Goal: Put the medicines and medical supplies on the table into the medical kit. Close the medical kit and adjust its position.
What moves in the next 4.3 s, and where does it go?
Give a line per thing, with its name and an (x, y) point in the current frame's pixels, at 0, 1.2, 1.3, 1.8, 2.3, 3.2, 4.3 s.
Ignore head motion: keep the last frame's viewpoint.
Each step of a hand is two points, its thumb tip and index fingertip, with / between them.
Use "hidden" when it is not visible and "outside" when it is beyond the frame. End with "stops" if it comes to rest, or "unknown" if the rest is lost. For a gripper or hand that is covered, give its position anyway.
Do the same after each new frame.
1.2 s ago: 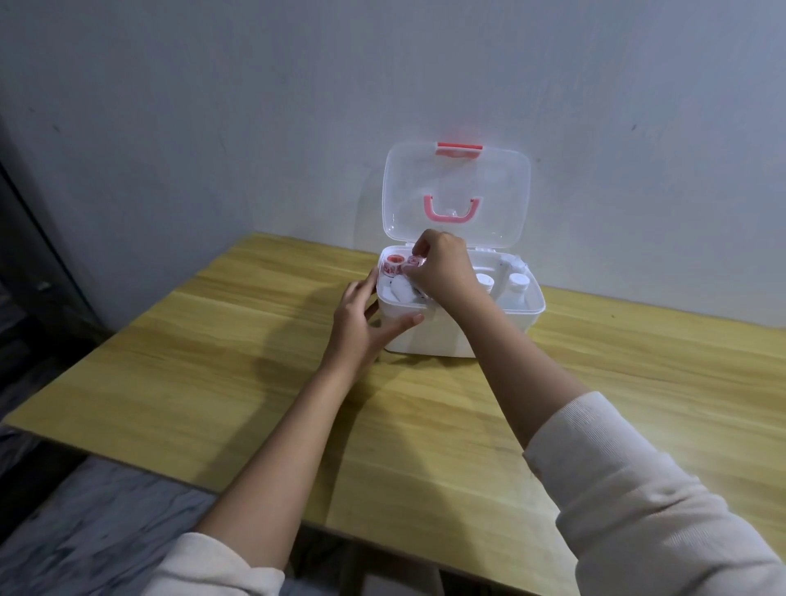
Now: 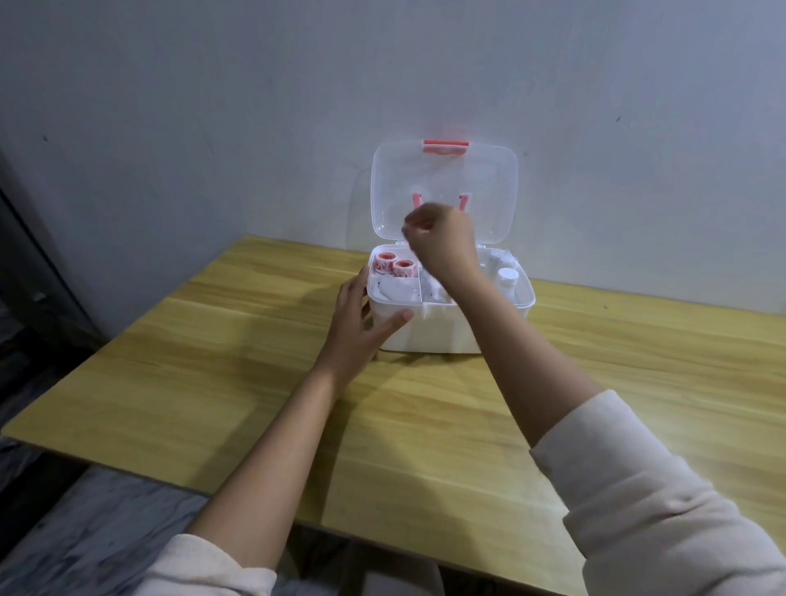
white plastic medical kit with clear lid and red latch: (450, 297) (451, 296) (452, 295) (454, 298) (453, 299) (518, 299) (546, 272)
left hand: (409, 310)/(379, 261) (404, 294)/(376, 263) (407, 297)/(382, 262) (400, 288)/(398, 269) (399, 288)/(393, 268) (484, 282)/(453, 257) (507, 266)/(461, 246)
right hand: (413, 226)/(406, 221) (535, 233)/(502, 233) (527, 253)/(518, 241) (482, 258)/(492, 243) (465, 314)/(494, 256) (532, 314)/(597, 261) (575, 289)/(616, 261)

